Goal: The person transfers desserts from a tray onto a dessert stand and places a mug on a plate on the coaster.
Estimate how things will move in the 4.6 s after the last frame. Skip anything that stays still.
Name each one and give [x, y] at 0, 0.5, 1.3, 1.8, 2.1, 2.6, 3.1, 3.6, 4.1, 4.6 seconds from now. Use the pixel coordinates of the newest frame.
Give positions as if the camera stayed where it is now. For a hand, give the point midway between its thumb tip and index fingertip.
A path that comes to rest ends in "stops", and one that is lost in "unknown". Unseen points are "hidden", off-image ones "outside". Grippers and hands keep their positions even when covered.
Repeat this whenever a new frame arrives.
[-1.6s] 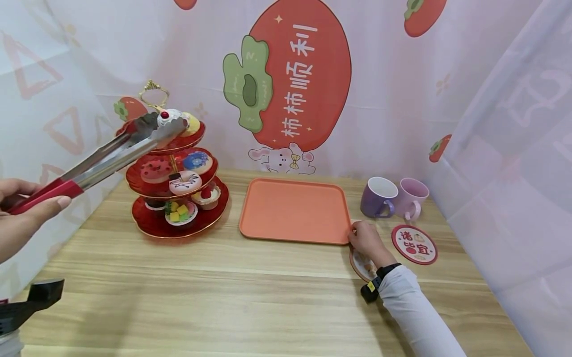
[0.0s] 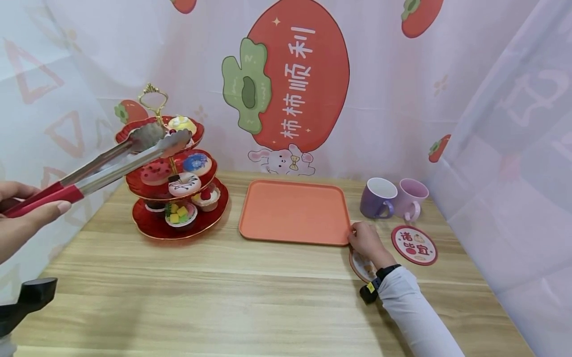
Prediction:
metal tongs with red handle: [97, 174] [92, 167] [151, 178] [174, 188] [189, 196] [213, 207] [225, 211] [239, 216] [252, 215] [260, 213]
left hand: [42, 200] [39, 198] [106, 211] [130, 219] [149, 224] [176, 232] [191, 234] [206, 237] [221, 233] [235, 230]

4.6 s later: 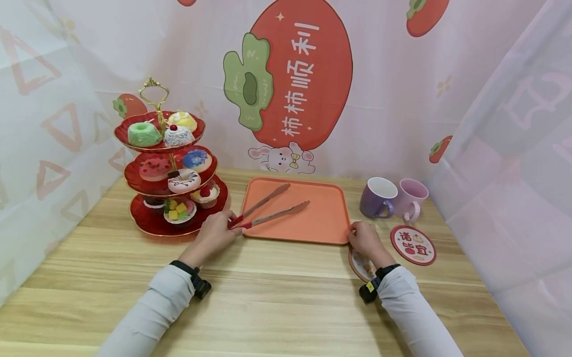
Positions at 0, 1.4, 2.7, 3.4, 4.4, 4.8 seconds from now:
left hand: [235, 228] [244, 227] [246, 240] [246, 266] [246, 282] [245, 284]
right hand: [346, 234] [347, 234] [344, 239] [357, 251] [369, 250] [376, 245]

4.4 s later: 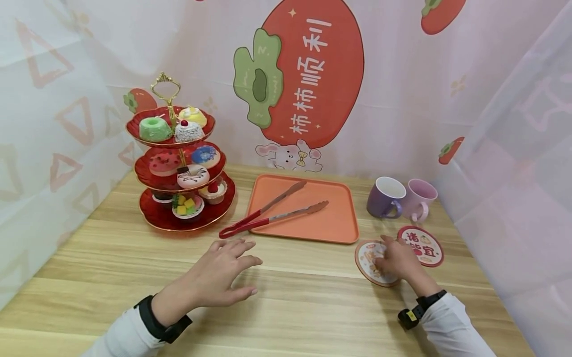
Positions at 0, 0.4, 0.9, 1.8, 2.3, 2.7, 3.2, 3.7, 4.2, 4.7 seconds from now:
orange-rimmed round coaster: [375, 263] [375, 263] [378, 262] [361, 255] [345, 255] [325, 261] [300, 275] [292, 281] [291, 279] [276, 273]
left hand: [255, 279] [253, 280] [251, 279] [248, 275] [248, 265] [256, 260] [270, 263] [274, 269] [274, 268] [257, 261]
right hand: [376, 250] [384, 246] [384, 245] [371, 240] [357, 244] [339, 250] [314, 263] [305, 269] stops

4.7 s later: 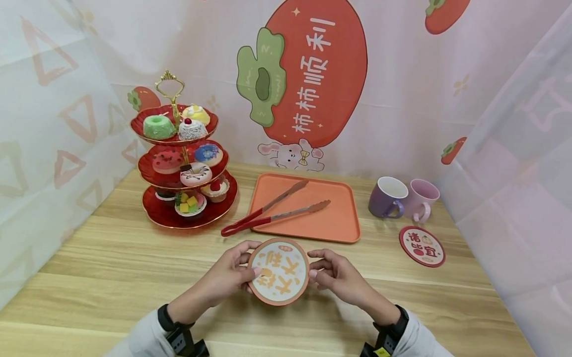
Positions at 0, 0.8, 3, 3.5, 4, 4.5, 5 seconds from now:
orange-rimmed round coaster: [279, 271] [229, 268] hidden [134, 262] stops
left hand: [259, 259] [210, 255] unknown
right hand: [304, 264] [314, 284] [320, 291] [319, 293] [320, 288] [322, 281] [328, 273]

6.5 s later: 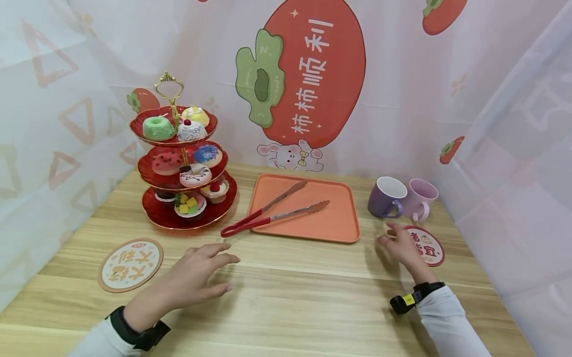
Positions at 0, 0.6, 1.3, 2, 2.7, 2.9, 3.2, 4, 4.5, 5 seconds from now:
purple mug with white interior: [387, 197] [387, 197] [386, 197] [387, 197] [379, 195] [373, 195] [361, 200] [330, 218] [311, 229] [294, 246]
left hand: [230, 276] [251, 274] [262, 274] [258, 274] [256, 273] [255, 271] [255, 268] [262, 254] [268, 245] [273, 249]
right hand: [380, 230] [391, 218] [390, 210] [390, 211] [388, 213] [383, 215] [375, 220] [350, 239] [335, 250] [321, 265]

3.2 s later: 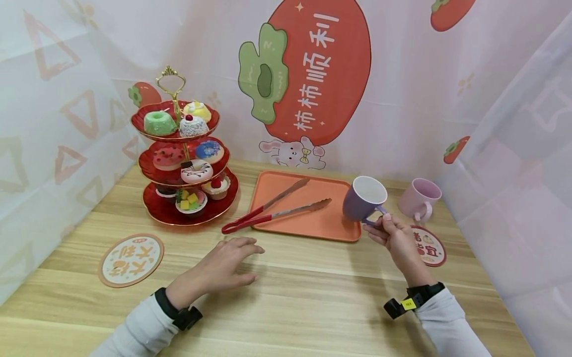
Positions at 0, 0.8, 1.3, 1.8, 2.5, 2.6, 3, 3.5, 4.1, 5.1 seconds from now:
purple mug with white interior: [365, 199] [333, 217] [314, 228] [297, 245] [283, 252] [283, 252] [281, 252] [277, 249] [252, 244] [184, 232]
left hand: [256, 266] [263, 252] [269, 243] [275, 248] [277, 252] [277, 252] [274, 252] [269, 250] [243, 245] [173, 230]
right hand: [378, 220] [352, 239] [337, 249] [323, 264] [310, 270] [310, 270] [308, 267] [304, 265] [303, 278] [310, 275]

